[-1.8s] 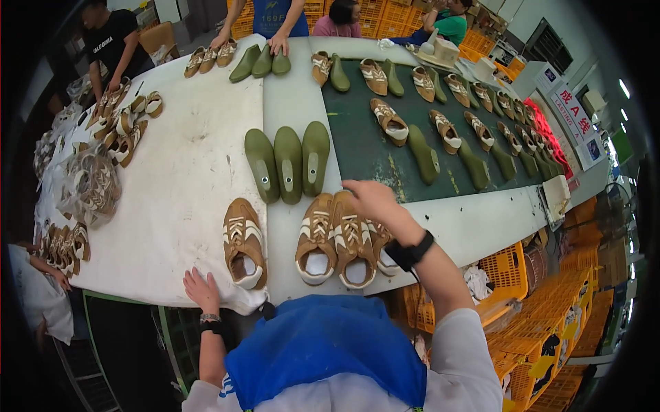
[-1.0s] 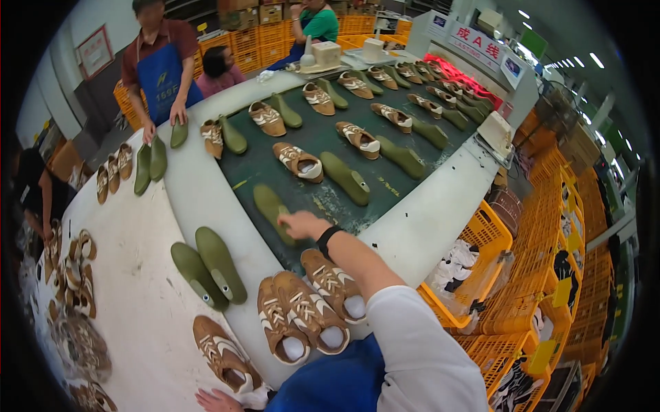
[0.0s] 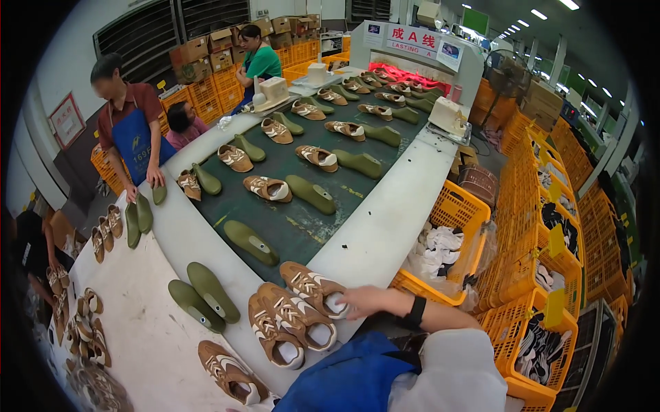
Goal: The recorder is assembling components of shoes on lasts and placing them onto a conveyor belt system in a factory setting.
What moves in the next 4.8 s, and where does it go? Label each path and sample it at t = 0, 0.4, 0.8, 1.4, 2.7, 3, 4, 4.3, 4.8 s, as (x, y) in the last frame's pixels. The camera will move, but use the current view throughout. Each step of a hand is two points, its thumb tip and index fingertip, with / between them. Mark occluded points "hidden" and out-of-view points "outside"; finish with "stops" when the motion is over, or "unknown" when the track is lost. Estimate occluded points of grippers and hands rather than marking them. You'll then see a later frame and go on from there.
brown shoe upper with white stripes: (315, 289) (315, 288) (329, 237) (318, 245) (222, 222) (227, 220) stops
left hand: (226, 408)/outside (229, 409)/outside (236, 411)/outside (224, 410)/outside outside (230, 405)/outside outside (268, 396)/(246, 386) (289, 373)/(271, 360)
right hand: (345, 316)/(335, 303) (343, 315)/(343, 307) (346, 274)/(348, 269) (335, 267)/(333, 256) (226, 241)/(219, 230) (282, 270)/(269, 265) (264, 389)/(250, 382) (307, 355)/(289, 344) (295, 363)/(280, 353)

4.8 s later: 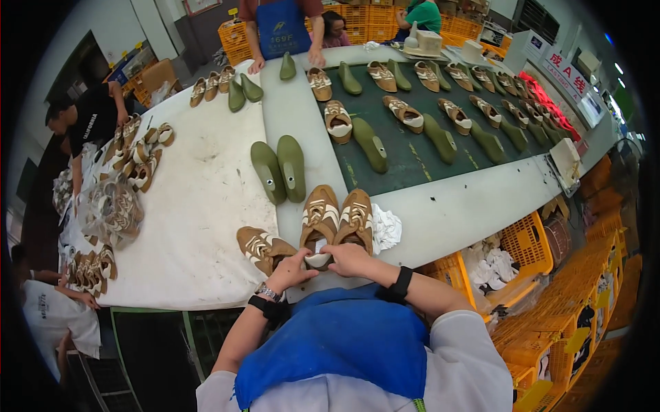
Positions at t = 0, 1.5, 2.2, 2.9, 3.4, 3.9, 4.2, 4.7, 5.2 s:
brown shoe upper with white stripes: (355, 221) (275, 222) (331, 223) (294, 205) (306, 237) (311, 235) (305, 238) (314, 234) (312, 232)
brown shoe upper with white stripes: (320, 224) (230, 270) (295, 190) (240, 200) (267, 239) (268, 237) (261, 241) (265, 239) (264, 235)
brown shoe upper with white stripes: (265, 250) hidden hidden (227, 262) stops
left hand: (315, 274)/(308, 253) (234, 329)/(240, 309) (286, 251)/(291, 225) (248, 258)/(238, 251) (276, 276)/(265, 268) (281, 272)/(268, 272) (278, 275)/(263, 275) (288, 269)/(273, 270) (288, 265)/(272, 267)
right hand: (327, 268)/(322, 251) (286, 266)/(281, 254) (328, 285)/(330, 278) (306, 259)/(307, 254) (318, 277)/(311, 277) (325, 275)/(318, 276) (320, 277)/(315, 277) (331, 274)/(327, 271) (331, 268)/(326, 266)

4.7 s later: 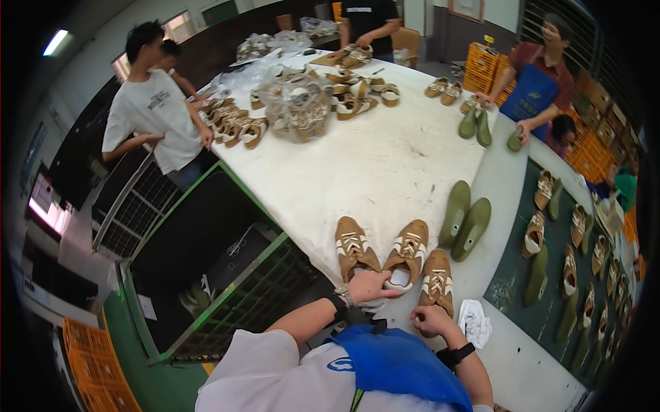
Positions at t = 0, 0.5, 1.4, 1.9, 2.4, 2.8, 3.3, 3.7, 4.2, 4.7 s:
green plastic shoe last: (471, 229) (471, 229) (471, 229) (478, 226) (474, 235) (480, 229) (487, 238) (490, 239) stops
brown shoe upper with white stripes: (406, 255) (406, 252) (418, 249) (414, 250) (408, 249) (400, 246) (417, 240) (413, 250) stops
left hand: (398, 293)/(385, 281) (401, 290)/(386, 276) (393, 288)/(387, 272) (391, 285)/(386, 269) (388, 283)/(384, 267) (372, 280)/(379, 269) (381, 278)/(384, 263) stops
right hand: (415, 324)/(414, 318) (419, 320)/(418, 315) (467, 239)/(479, 226) (466, 238)/(477, 225) (461, 254)/(475, 234) (462, 251)/(472, 232) (460, 259)/(476, 233) stops

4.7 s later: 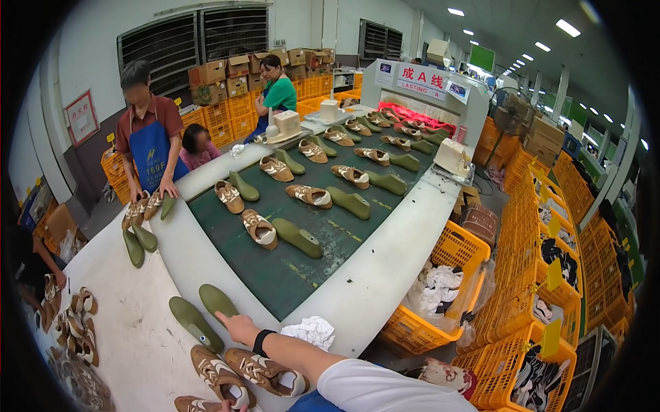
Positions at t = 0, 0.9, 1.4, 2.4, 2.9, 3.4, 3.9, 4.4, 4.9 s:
brown shoe upper with white stripes: (220, 376) (220, 377) (217, 376) (210, 369) (209, 365) (223, 363) (221, 377) stops
right hand: (237, 332)/(218, 311) (237, 332)/(216, 310) (311, 251)/(296, 230) (318, 303)/(290, 290) (300, 178)/(292, 163) (485, 73)/(488, 63) (389, 324)/(374, 314) (290, 323)/(274, 315) (237, 318)/(227, 299)

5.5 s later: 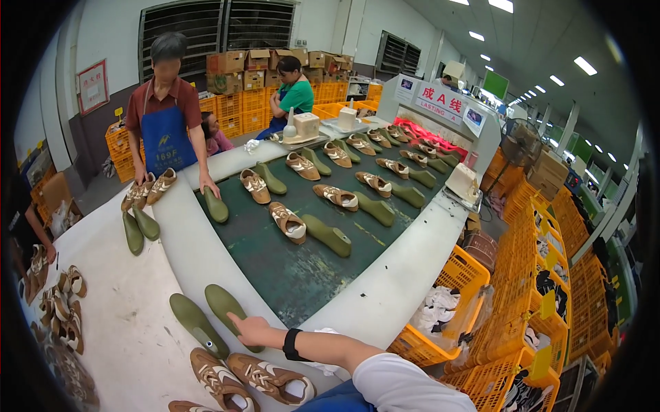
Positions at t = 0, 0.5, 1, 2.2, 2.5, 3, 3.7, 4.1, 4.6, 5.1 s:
green plastic shoe last: (230, 312) (280, 267) (278, 281) (295, 282) stops
brown shoe upper with white stripes: (269, 378) (269, 378) (269, 378) (296, 318) (407, 172) (356, 340) (354, 316) (323, 319) (325, 334) (271, 259)
brown shoe upper with white stripes: (222, 380) (224, 378) (222, 385) (222, 381) (221, 377) (221, 382) (219, 381) (227, 384) (221, 385) (187, 404)
left hand: outside outside outside (246, 411)/(233, 407) (242, 406)/(229, 403) outside/(230, 405) outside/(228, 409) (245, 410)/(233, 405) (241, 410)/(227, 405) outside
right hand: (240, 338)/(229, 312) (288, 268)/(291, 252) (288, 301)/(281, 280) (325, 351)/(326, 333) (396, 179)/(408, 172) (373, 361)/(374, 348) (374, 347)/(374, 338) (354, 347)/(353, 337) (356, 361)/(351, 352) (284, 274)/(282, 265)

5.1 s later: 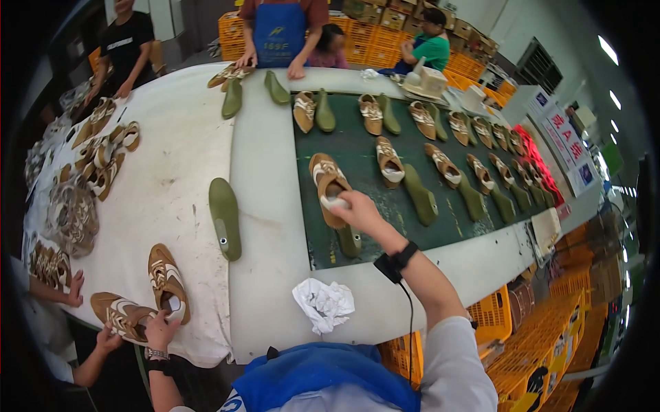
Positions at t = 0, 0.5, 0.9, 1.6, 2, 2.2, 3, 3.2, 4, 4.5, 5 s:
green plastic shoe last: (225, 217) (225, 217) (225, 217) (226, 214) (250, 231) (245, 253) (250, 264) (248, 267) (261, 262) (251, 261) (252, 260)
brown shoe upper with white stripes: (330, 188) (318, 178) stops
brown shoe upper with white stripes: (168, 283) (139, 308) (205, 286) (215, 294) (218, 282) (217, 281) (232, 280) (232, 282) (243, 281) (227, 275) (227, 274)
left hand: (179, 321)/(166, 311) (166, 336)/(152, 324) (231, 321)/(216, 315) (214, 313)/(195, 297) (222, 303)/(199, 277) (220, 297)/(197, 273) (233, 299)/(217, 275) (233, 302)/(216, 277) (238, 301)/(224, 277) (224, 302)/(214, 281) (226, 300)/(215, 279)
right hand: (334, 211)/(339, 200) (331, 226)/(328, 212) (305, 282)/(296, 272) (228, 237)/(227, 210) (254, 259)/(253, 233) (250, 293)/(247, 263) (254, 300)/(254, 272) (254, 303)/(253, 275) (258, 301)/(261, 274) (250, 300)/(245, 271) (250, 299)/(245, 269)

